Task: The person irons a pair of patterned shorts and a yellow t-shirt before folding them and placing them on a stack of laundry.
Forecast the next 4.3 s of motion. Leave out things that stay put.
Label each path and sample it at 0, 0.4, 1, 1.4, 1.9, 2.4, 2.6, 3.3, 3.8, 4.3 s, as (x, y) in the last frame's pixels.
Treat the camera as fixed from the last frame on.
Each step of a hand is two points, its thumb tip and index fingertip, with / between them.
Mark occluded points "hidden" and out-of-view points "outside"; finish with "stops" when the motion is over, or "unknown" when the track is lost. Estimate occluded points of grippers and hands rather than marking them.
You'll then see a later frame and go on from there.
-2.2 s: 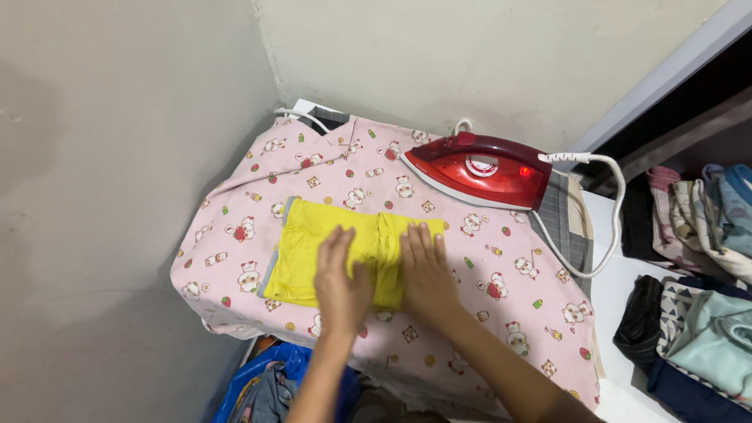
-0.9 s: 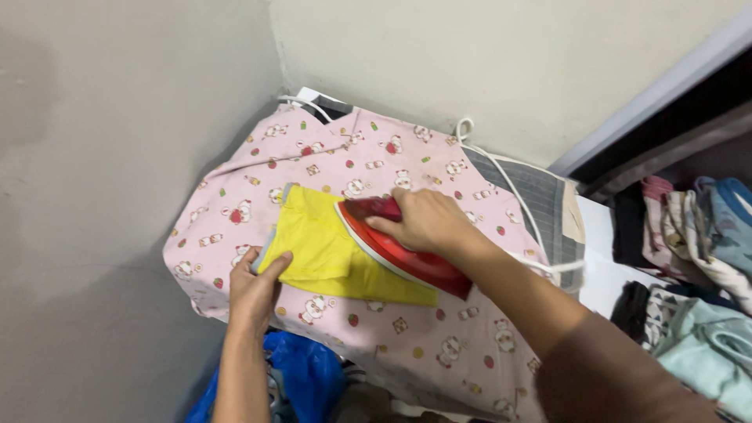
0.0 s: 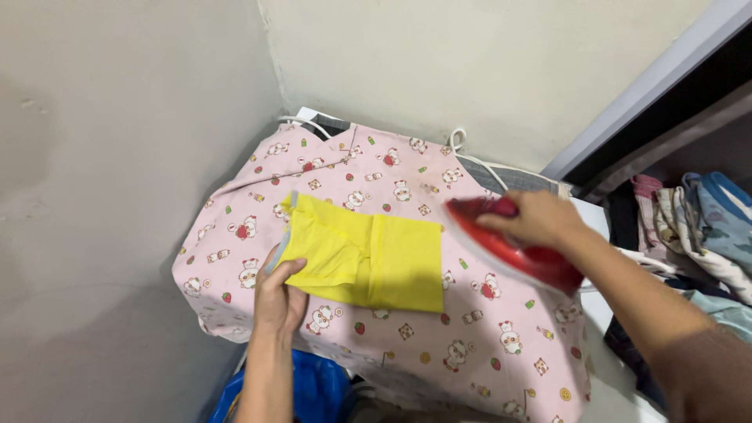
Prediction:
yellow t-shirt with grey trim: (362, 255) (368, 259) (398, 259) (412, 272) (673, 286) outside outside outside stops
red steam iron: (515, 243) (503, 215) stops
left hand: (300, 263)/(301, 235) (329, 269)/(328, 241) (380, 238)/(384, 217) (378, 252)/(382, 240) (555, 257)/(560, 253) (713, 220)/(680, 228) (736, 224)/(719, 199) outside outside (686, 158)/(692, 91)
right hand: (476, 228)/(497, 216) (391, 265)/(395, 221) (437, 292)/(446, 289) (442, 278)/(437, 274) (688, 312)/(690, 265) outside (734, 238)/outside outside outside unknown

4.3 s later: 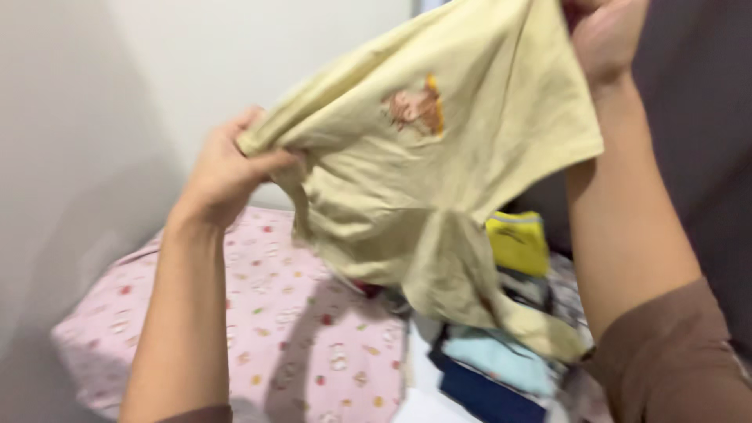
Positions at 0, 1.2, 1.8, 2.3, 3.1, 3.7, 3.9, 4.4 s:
pale yellow-green baby pants: (435, 170) (217, 156) (187, 120) (159, 145) (215, 128) (221, 105) (244, 108) (261, 296)
left hand: (305, 171)/(309, 134) (134, 82)/(159, 63) outside/(124, 4) (106, 13)/outside (168, 145)/(187, 141) (162, 119)/(157, 108) (171, 173)/(167, 161) (208, 359)/(213, 349)

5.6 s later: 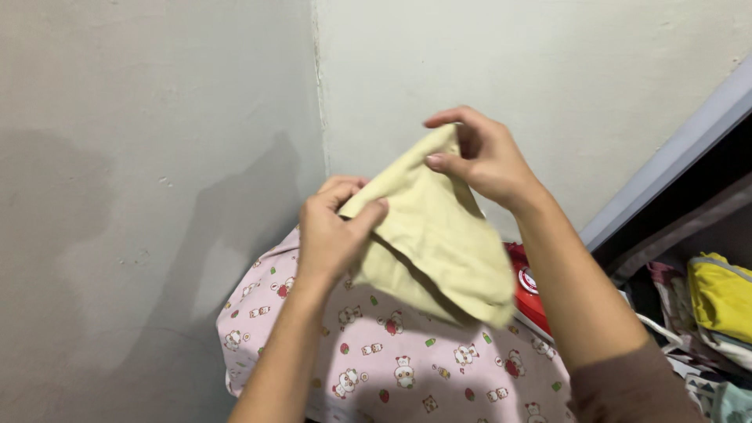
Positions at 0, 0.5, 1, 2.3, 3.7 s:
pale yellow-green baby pants: (432, 235) (370, 323) (376, 323) (461, 306) outside
left hand: (377, 209)/(373, 206) (314, 314)/(323, 307) (334, 309)/(330, 303) (442, 341)/(461, 311) outside
right hand: (432, 164)/(431, 131) (381, 334)/(382, 326) (408, 348)/(403, 329) (481, 324)/(470, 304) outside

